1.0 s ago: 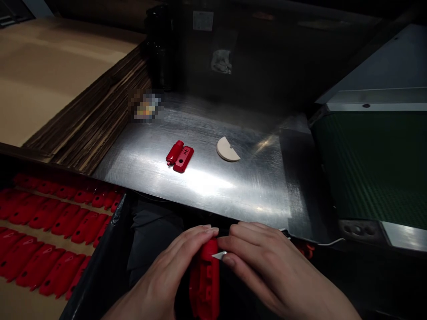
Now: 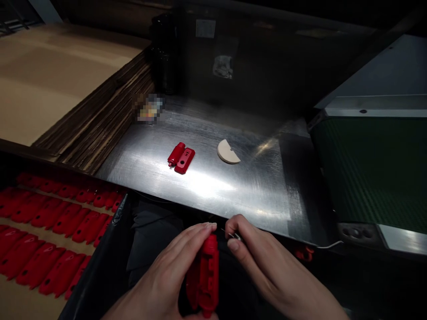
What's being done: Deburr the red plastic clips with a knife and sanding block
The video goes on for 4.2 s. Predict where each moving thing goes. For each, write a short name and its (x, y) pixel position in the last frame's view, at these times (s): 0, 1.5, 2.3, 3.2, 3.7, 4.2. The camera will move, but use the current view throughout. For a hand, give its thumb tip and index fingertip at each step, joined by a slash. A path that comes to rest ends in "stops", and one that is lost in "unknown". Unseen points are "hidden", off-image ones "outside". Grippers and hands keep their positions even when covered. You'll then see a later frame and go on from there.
red plastic clip: (204, 276) (179, 215) (170, 199) (165, 200) (161, 198) (180, 249)
slim white utility knife: (234, 236) (270, 180) stops
cream half-round sanding block: (228, 153) (225, 146) (198, 197) (189, 202) (222, 150) (223, 152)
left hand: (211, 310)/(211, 227) (174, 223)/(169, 195) (185, 209)/(157, 193) (179, 207)/(154, 190) (160, 201)/(150, 184) (163, 235)/(191, 234)
right hand: (227, 237)/(226, 246) (222, 153)/(230, 150) (195, 209)/(194, 211) (188, 213)/(188, 209) (227, 159)/(229, 157) (278, 247)/(278, 253)

